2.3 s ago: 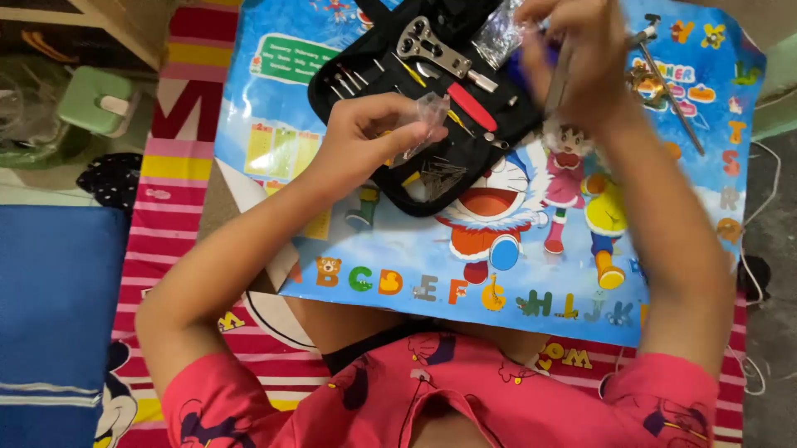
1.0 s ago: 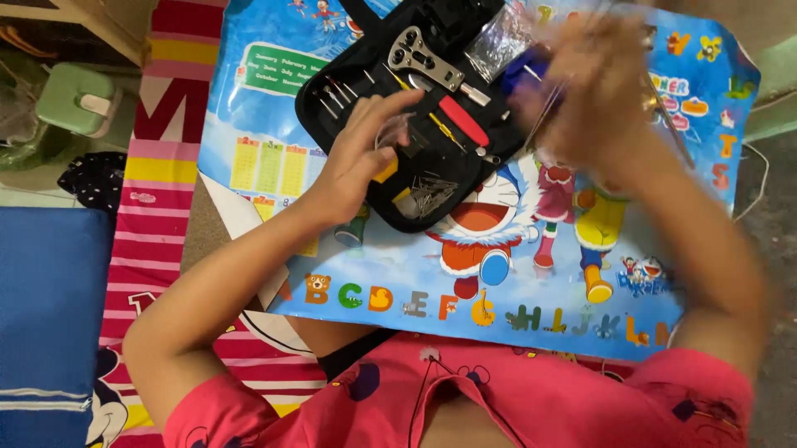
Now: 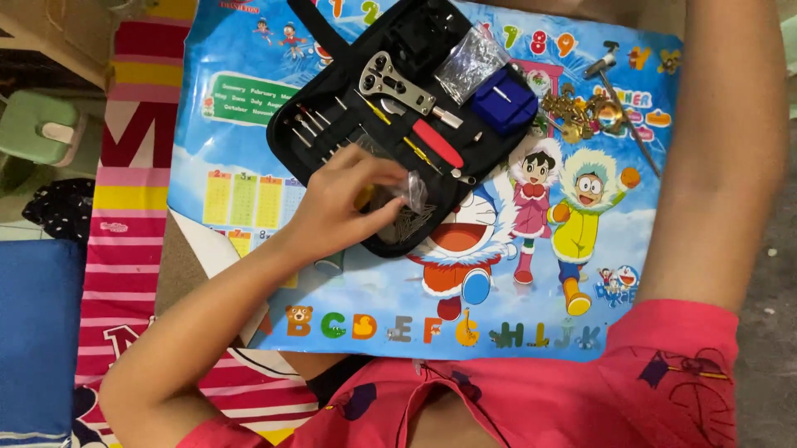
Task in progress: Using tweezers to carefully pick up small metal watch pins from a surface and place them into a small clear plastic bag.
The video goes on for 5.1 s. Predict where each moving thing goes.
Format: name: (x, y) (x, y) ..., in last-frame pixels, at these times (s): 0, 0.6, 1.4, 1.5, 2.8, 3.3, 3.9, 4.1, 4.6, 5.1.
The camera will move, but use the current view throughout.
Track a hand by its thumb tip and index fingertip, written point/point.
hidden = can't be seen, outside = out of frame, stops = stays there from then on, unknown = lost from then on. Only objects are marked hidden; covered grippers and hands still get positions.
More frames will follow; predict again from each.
small clear plastic bag: (411, 192) (401, 172) (351, 124) (355, 125) (410, 182) (411, 182) (414, 187) (419, 193) (409, 199) (412, 201)
metal tweezers: hidden (602, 67) (475, 190) (471, 191) (549, 182) (530, 200) (498, 217) (486, 210) (484, 192) (490, 188)
left hand: (403, 199)/(404, 176) (396, 183)/(400, 162) (349, 137)/(353, 117) (355, 140)/(360, 122) (401, 193)/(410, 178) (401, 196)/(410, 181) (405, 204)/(411, 179) (410, 210)/(415, 182) (412, 214)/(416, 185) (410, 213)/(416, 190)

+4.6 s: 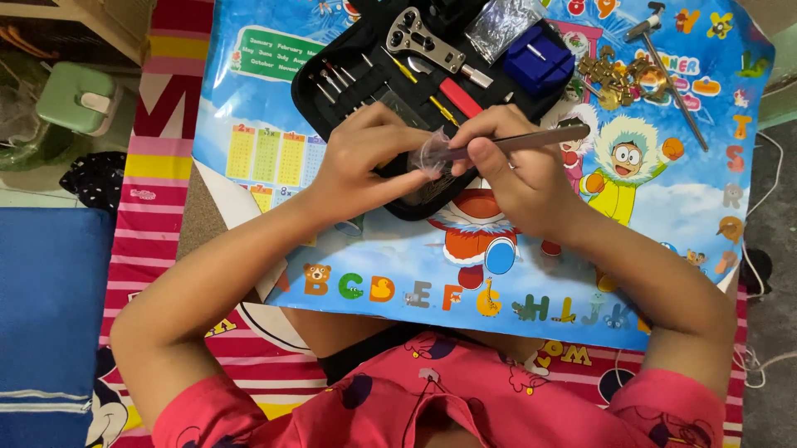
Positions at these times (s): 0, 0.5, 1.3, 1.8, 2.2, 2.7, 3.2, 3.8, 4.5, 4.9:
small clear plastic bag: (432, 153) (436, 156) (410, 116) (410, 118) (411, 118) (412, 119) (438, 149) (409, 118) stops
metal tweezers: (513, 143) (519, 138) (508, 130) (487, 157) (479, 160) (493, 144) (562, 106) (484, 150) (484, 139) (480, 153)
left hand: (435, 169)/(440, 139) (433, 169)/(440, 145) (416, 132)/(414, 103) (417, 135)/(415, 105) (419, 134)/(415, 107) (419, 137)/(417, 108) (437, 171)/(441, 138) (416, 133)/(413, 102) stops
right hand: (472, 143)/(451, 149) (484, 140)/(464, 154) (476, 143)/(469, 141) (456, 183)/(448, 165) (448, 182)/(444, 168) (456, 163)/(455, 162) (548, 115)/(514, 119) (447, 159)/(444, 159) (450, 157)/(449, 169) (444, 159)/(452, 163)

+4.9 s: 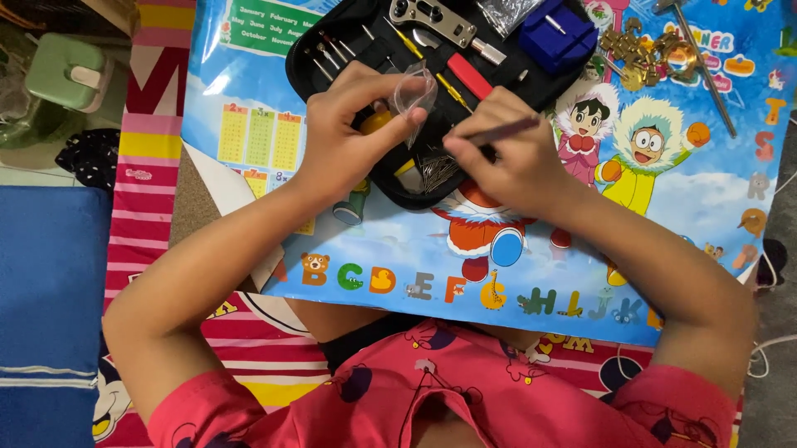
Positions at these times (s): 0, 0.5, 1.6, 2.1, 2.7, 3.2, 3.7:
small clear plastic bag: (415, 97) (415, 99) (431, 117) (419, 110) (422, 113) (422, 113) (430, 116)
metal tweezers: (488, 134) (468, 169) (564, 107) (507, 166) (493, 148) (499, 146) (594, 90)
left hand: (422, 116)/(419, 81) (422, 117)/(421, 84) (434, 132)/(437, 103) (430, 127)/(426, 92) (427, 132)/(427, 99) (430, 131)/(429, 97) (435, 135)/(436, 108)
right hand: (449, 141)/(458, 146) (436, 158)/(457, 172) (581, 91)/(527, 123) (488, 176)/(489, 168) (465, 142)/(487, 152) (466, 150)/(489, 154) (575, 78)/(559, 111)

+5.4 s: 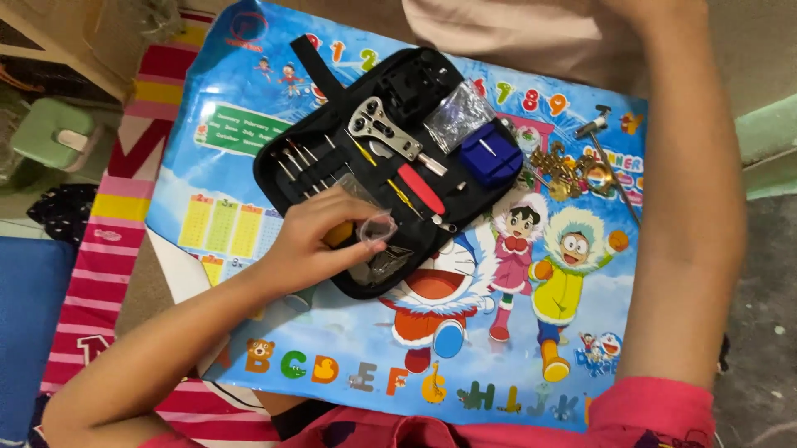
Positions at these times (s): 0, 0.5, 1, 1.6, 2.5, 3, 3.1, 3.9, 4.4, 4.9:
small clear plastic bag: (377, 230) (375, 234) (376, 239) (367, 233) (347, 209) (349, 217) (349, 219) (351, 219) (351, 215) (349, 207)
metal tweezers: hidden hidden hidden hidden hidden (463, 247) (468, 227) (444, 240) (412, 281) (452, 256)
left hand: (384, 244)/(386, 222) (381, 247)/(386, 225) (383, 249)/(383, 227) (373, 241)/(372, 212) (354, 215)/(350, 197) (354, 220)/(351, 202) (355, 223)/(351, 205) (356, 228)/(356, 206) (357, 221)/(357, 202) (357, 219)/(355, 199)

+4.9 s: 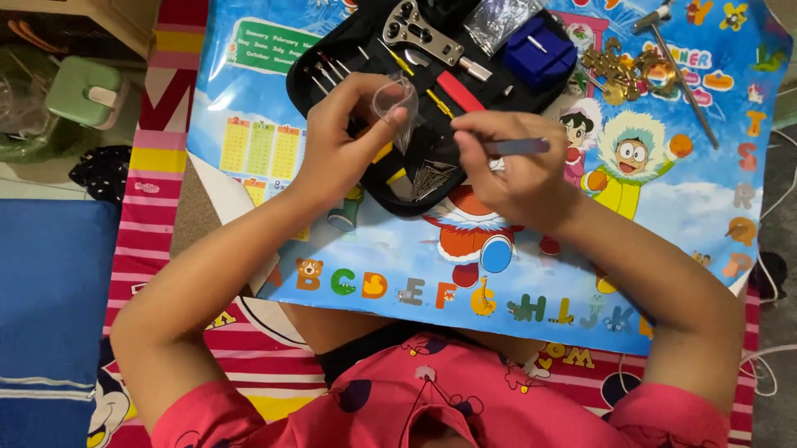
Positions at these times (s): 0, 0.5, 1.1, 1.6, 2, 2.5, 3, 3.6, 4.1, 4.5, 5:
small clear plastic bag: (395, 105) (419, 127) (419, 132) (417, 133) (418, 134) (416, 132) (416, 132) (417, 133) stops
metal tweezers: (504, 148) (577, 133) (582, 117) (594, 46) (489, 130) (480, 134) (478, 146) (480, 139) (489, 133) (530, 107) (570, 92)
left hand: (403, 118)/(400, 96) (424, 144)/(423, 123) (426, 146)/(425, 128) (423, 145)/(422, 124) (425, 141)/(424, 117) (424, 140)/(423, 117) (422, 144)/(421, 125) (423, 147)/(422, 127) (422, 145)/(423, 126) (423, 147)/(423, 130) (425, 150)/(424, 133)
right hand: (457, 133)/(460, 120) (530, 116)/(549, 100) (543, 94)/(551, 89) (536, 45)/(529, 43) (460, 137)/(450, 126) (457, 141)/(447, 119) (457, 157)/(447, 134) (460, 151)/(447, 128) (463, 146)/(451, 124) (489, 123)/(489, 95) (522, 106)/(530, 70)

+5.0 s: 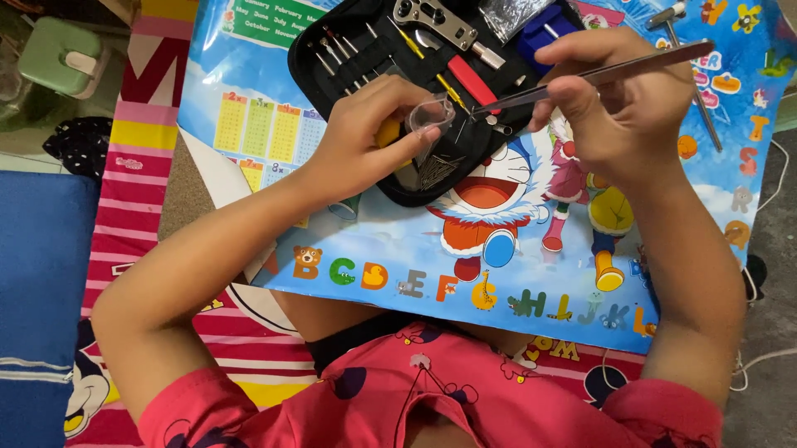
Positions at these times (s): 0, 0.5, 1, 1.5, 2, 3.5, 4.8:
small clear plastic bag: (431, 119) (435, 122) (435, 123) (398, 79) (365, 46) (367, 67) (361, 63)
metal tweezers: (592, 80) (569, 79) (567, 78) (532, 115) (425, 180) (416, 169) (397, 188)
left hand: (435, 134)/(434, 116) (438, 138)/(437, 118) (436, 139)/(436, 118) (406, 89)/(404, 65) (357, 32)/(348, 36) (365, 44)/(355, 54) (365, 44)/(351, 51)
right hand: (540, 91)/(551, 54) (535, 79)/(530, 54) (546, 73)/(534, 49) (515, 109)/(512, 88) (407, 189)/(396, 171) (393, 162)/(393, 151) (382, 162)/(393, 149)

